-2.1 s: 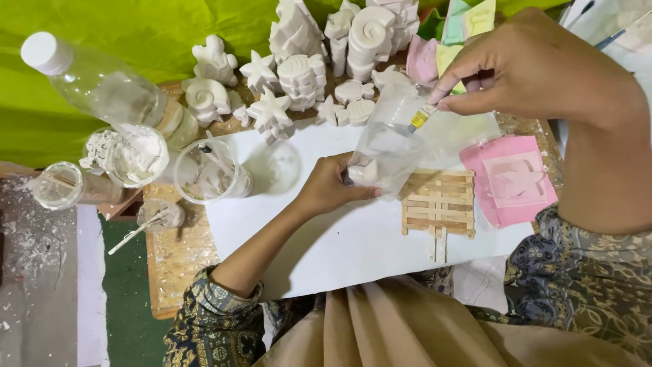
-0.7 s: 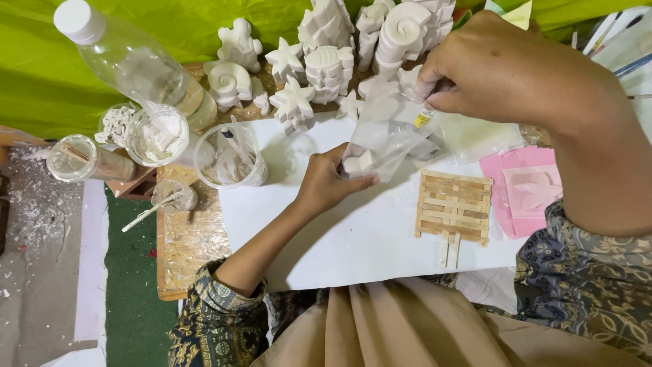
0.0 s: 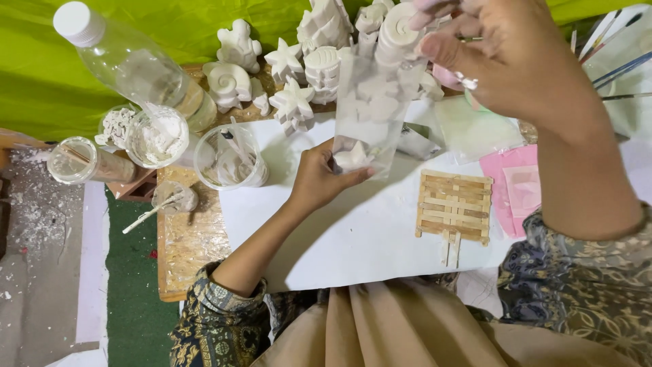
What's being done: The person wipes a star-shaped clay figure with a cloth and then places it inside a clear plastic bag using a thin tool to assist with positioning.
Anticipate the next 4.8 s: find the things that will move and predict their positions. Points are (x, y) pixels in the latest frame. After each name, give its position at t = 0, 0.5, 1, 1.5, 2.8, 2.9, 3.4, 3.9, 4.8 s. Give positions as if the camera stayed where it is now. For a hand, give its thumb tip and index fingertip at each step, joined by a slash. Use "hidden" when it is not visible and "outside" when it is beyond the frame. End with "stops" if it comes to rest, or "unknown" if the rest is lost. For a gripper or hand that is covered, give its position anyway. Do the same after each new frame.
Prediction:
clear plastic bag: (371, 117) (380, 111) (360, 105) (366, 107) (493, 152) (494, 152) (489, 145) (421, 153) (368, 154)
white star-shaped clay figure: (354, 157) (354, 150) (351, 146) (354, 152) (456, 180) (457, 180) (449, 178) (394, 185) (347, 190)
thin black paintbrush with yellow band: (624, 96) (624, 96) (624, 96) (624, 96) (639, 98) (639, 97) outside (569, 65) (450, 42)
left hand: (371, 172)/(361, 153) (372, 169)/(357, 149) (373, 162)/(360, 139) (376, 168)/(368, 139) (468, 204)/(478, 187) (469, 204)/(477, 187) (463, 200)/(469, 177) (404, 205)/(412, 185) (359, 208)/(364, 187)
right hand: (421, 38)/(420, 17) (379, 146)/(373, 147) (385, 145)/(379, 145) (393, 139)/(394, 144) (642, 97)/outside (639, 95)/(651, 88) outside outside (431, 48)/(428, 46)

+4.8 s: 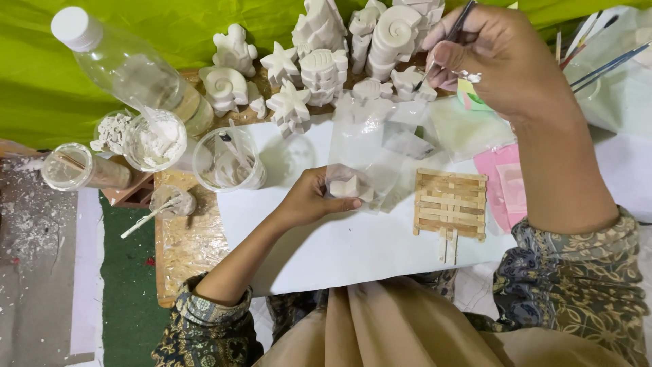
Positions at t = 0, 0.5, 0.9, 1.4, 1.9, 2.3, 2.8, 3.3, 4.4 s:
clear plastic bag: (369, 153) (368, 149) (365, 139) (362, 133) (358, 130) (357, 130) (354, 125) (354, 122) (353, 118)
white star-shaped clay figure: (348, 189) (349, 186) (346, 179) (343, 174) (339, 171) (338, 168) (337, 165) stops
small yellow paint tube: hidden hidden hidden (372, 191) (370, 188) (371, 188) (371, 185) (369, 183) (369, 178)
thin black paintbrush with yellow band: (448, 41) (432, 36) (420, 51) (408, 73) (395, 93) (389, 108) (386, 122) (383, 124) (379, 121)
left hand: (361, 206)/(366, 185) (362, 203)/(366, 182) (360, 195)/(363, 176) (358, 190)/(361, 170) (354, 186)/(357, 168) (354, 184)/(357, 168) (354, 182)/(358, 164) (351, 179)/(353, 158) (351, 176)/(349, 155)
right hand: (429, 48)/(426, 46) (413, 69)/(419, 45) (410, 56)/(406, 35) (410, 34)/(414, 49) (403, 32)/(407, 52) (393, 44)/(388, 42) (396, 50)/(392, 60) (398, 58)/(392, 65) (387, 59)/(388, 29)

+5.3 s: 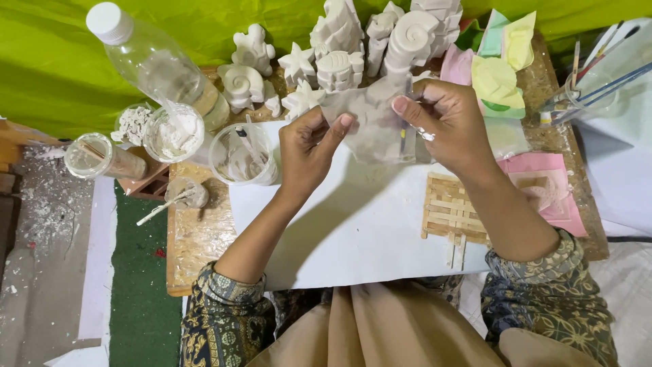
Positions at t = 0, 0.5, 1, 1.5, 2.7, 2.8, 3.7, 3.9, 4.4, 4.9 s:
clear plastic bag: (375, 122) (377, 131) (378, 135) (374, 137) (388, 142) (387, 141) (385, 137) (384, 137) (397, 132) (437, 141)
white star-shaped clay figure: (371, 149) (362, 158) (361, 160) hidden hidden hidden (370, 158) (373, 158) (387, 155) (411, 160)
thin black paintbrush with yellow band: (403, 131) (400, 140) (399, 141) (399, 141) (401, 139) (400, 141) (402, 135) (404, 127) (415, 123) (466, 125)
left hand: (346, 117)/(346, 127) (345, 116)/(334, 126) (347, 117)/(353, 113) (363, 133)/(357, 108) (402, 148)/(370, 149) (397, 147)/(381, 150) (371, 144)/(365, 143) (369, 145)/(363, 142) (379, 137)/(375, 137) (422, 176)/(419, 153)
right hand: (396, 96)/(398, 110) (406, 103)/(411, 96) (408, 97)/(414, 98) (405, 116)/(402, 103) (402, 112)/(411, 77) (403, 111)/(413, 77) (406, 122)/(415, 131) (399, 136)/(409, 149) (407, 136)/(412, 151) (451, 135)/(461, 161)

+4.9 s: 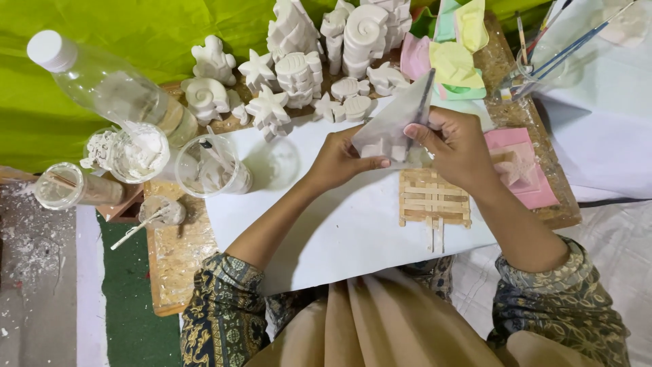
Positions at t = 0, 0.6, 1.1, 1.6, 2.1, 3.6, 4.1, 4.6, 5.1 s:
clear plastic bag: (395, 128) (389, 122) (362, 99) (333, 97) (307, 100) (248, 181) (245, 182) (239, 160) (222, 122)
white star-shaped clay figure: (375, 151) (368, 147) (333, 132) (311, 134) (293, 140) (253, 208) (251, 210) (247, 193) (228, 153)
thin black paintbrush with yellow band: (420, 110) (414, 102) (387, 75) (354, 71) (325, 75) (247, 153) (247, 164) (241, 142) (221, 98)
clear plastic cup with plaster residue and utensils: (211, 167) (211, 167) (211, 167) (204, 179) (164, 250) stops
left hand: (388, 164)/(382, 143) (375, 157)/(366, 139) (238, 181)/(212, 170) (205, 198)/(196, 202) (152, 276)/(159, 282) (248, 212)/(225, 193) (237, 214)/(227, 196) (226, 191)/(218, 177) (217, 156)/(191, 145)
right hand: (405, 122)/(417, 145) (390, 120)/(403, 137) (356, 113)/(367, 121) (322, 108)/(336, 119) (293, 114)/(311, 126) (231, 183)/(240, 187) (215, 102)/(207, 107) (120, 90)/(145, 115) (186, 89)/(179, 87)

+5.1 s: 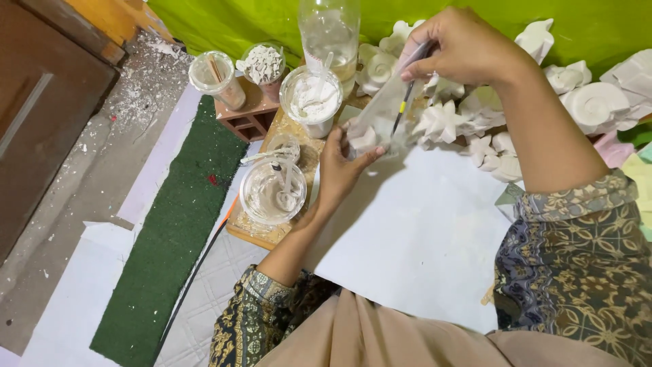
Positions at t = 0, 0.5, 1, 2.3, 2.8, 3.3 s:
clear plastic bag: (383, 110) (393, 82) (395, 79) (398, 82) stops
white star-shaped clay figure: (364, 138) (374, 106) (377, 96) (379, 110) (383, 113) (383, 113)
thin black paintbrush with yellow band: (406, 94) (415, 74) (415, 73) (417, 77) (424, 78) (424, 78)
left hand: (382, 151)/(359, 122) (368, 119)/(354, 104) (386, 147)/(380, 105) (421, 188)/(383, 130) (404, 210)/(409, 180) (486, 284)/(499, 254)
right hand: (406, 78)/(401, 72) (411, 49)/(411, 46) (415, 45)/(415, 39) (437, 28)/(436, 13) outside/(640, 100) outside

